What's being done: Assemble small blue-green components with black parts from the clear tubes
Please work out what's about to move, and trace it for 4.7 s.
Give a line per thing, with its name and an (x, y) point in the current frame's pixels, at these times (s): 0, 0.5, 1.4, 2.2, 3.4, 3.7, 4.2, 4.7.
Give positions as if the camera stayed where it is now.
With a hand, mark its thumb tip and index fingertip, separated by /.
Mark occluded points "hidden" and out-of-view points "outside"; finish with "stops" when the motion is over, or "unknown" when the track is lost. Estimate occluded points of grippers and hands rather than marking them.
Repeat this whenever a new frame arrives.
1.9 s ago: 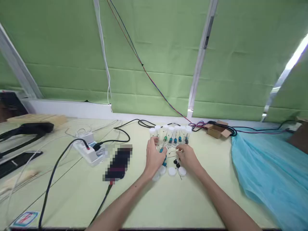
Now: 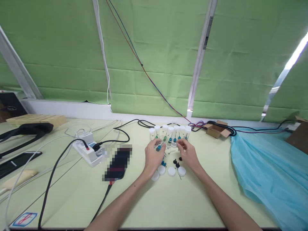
clear tube with blue-green parts: (160, 146) (164, 148) (168, 151) (156, 145) (157, 146) (155, 145) (162, 147) (168, 148)
white round cap: (162, 170) (162, 170) (162, 170) (162, 170) (161, 168) (162, 162) (176, 141) (175, 141)
left hand: (165, 144)/(163, 142) (165, 149)/(166, 143) (170, 153)/(171, 146) (163, 141)/(161, 143) (163, 142)/(161, 144) (162, 141)/(160, 144) (167, 145)/(165, 145) (170, 151)/(169, 147)
right hand: (178, 143)/(176, 144) (179, 144)/(177, 142) (177, 145)/(175, 145) (175, 146)/(173, 147) (162, 173)/(158, 166) (163, 166)/(160, 159) (176, 142)/(177, 140) (177, 142)/(175, 137)

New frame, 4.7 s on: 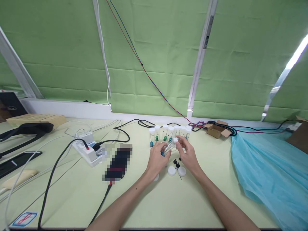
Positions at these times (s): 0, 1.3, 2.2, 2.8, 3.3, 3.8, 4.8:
clear tube with blue-green parts: (168, 148) (169, 150) (169, 151) (169, 151) (170, 152) (173, 152) (176, 153)
white round cap: (176, 141) (176, 145) (175, 146) (175, 146) (177, 147) (181, 147) (186, 145)
left hand: (170, 151)/(169, 147) (169, 152)/(171, 148) (168, 153)/(170, 150) (169, 153)/(171, 149) (169, 154)/(172, 150) (175, 157)/(175, 147) (177, 157)/(175, 150)
right hand: (177, 142)/(175, 137) (174, 145)/(173, 143) (175, 146)/(171, 141) (175, 147)/(171, 142) (173, 147)/(173, 147) (175, 144)/(175, 148) (181, 142)/(181, 148)

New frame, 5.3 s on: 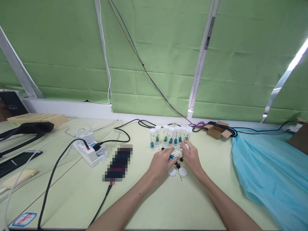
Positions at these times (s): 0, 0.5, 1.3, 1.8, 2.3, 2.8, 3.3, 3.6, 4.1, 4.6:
right hand: (183, 143)/(183, 150) (183, 144)/(183, 150) (183, 144)/(183, 150) (183, 144)/(184, 150) (182, 143)/(183, 150) (178, 145)/(178, 140) (179, 146)/(178, 142) (179, 145)/(178, 142) (179, 145)/(179, 141) (178, 145)/(179, 140)

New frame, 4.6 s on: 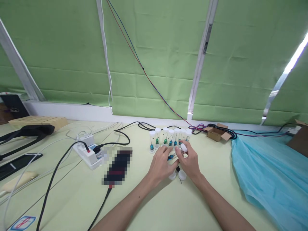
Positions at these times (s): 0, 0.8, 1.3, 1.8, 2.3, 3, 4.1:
clear tube with blue-green parts: (175, 155) (167, 149) (158, 146) (154, 148) stops
white round cap: (184, 148) (173, 142) (161, 136) (155, 141) stops
left hand: (176, 159)/(176, 150) (167, 150)/(167, 145) (160, 147)/(158, 143) (158, 149)/(155, 146) (156, 148)/(151, 142) (169, 153)/(170, 150) (169, 169)/(173, 166)
right hand: (178, 148)/(179, 142) (176, 149)/(181, 135) (179, 147)/(178, 137) (178, 147)/(177, 138) (176, 148)/(174, 141) (160, 178)/(157, 165) (178, 155)/(174, 154)

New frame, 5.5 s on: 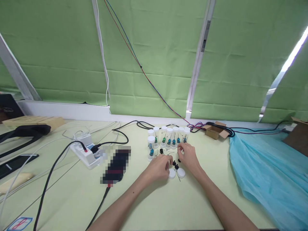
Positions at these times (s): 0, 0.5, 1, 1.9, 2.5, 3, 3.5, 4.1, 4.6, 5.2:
left hand: (166, 172)/(172, 167) (166, 167)/(171, 165) (168, 167)/(173, 168) (179, 182)/(175, 171) (174, 173)/(174, 168) (174, 163)/(173, 166) (173, 164)/(172, 167) (174, 164)/(173, 169) (174, 166)/(174, 169) (175, 166)/(175, 170)
right hand: (180, 149)/(177, 149) (180, 149)/(178, 150) (180, 149)/(178, 150) (183, 149)/(179, 147) (181, 147)/(178, 146) (178, 124)/(176, 123) (175, 127)/(174, 126) (174, 128)/(173, 129) (177, 128)/(173, 130) (178, 125)/(177, 126)

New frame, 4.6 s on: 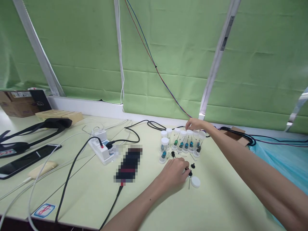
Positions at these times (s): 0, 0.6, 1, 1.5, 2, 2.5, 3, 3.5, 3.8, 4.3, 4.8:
clear plastic bag holding a capped tube: (190, 128) (190, 126) (197, 121) (219, 138) (216, 152) stops
left hand: (189, 170)/(188, 174) (189, 171)/(188, 175) (189, 171)/(189, 176) (189, 171)/(189, 175) (189, 171)/(189, 176) (188, 171)/(188, 178) (189, 172)/(188, 178) (184, 164)/(185, 169) (180, 159)/(181, 163) (178, 164)/(178, 164) (174, 169)/(176, 168)
right hand: (190, 130)/(186, 131) (192, 127)/(190, 128) (203, 112)/(201, 114) (213, 123)/(212, 126) (217, 142)/(216, 145) (213, 142)/(209, 144) (211, 139)/(210, 142) (205, 142)/(203, 144) (190, 159)/(191, 163) (183, 163)/(180, 165) (190, 159)/(187, 162)

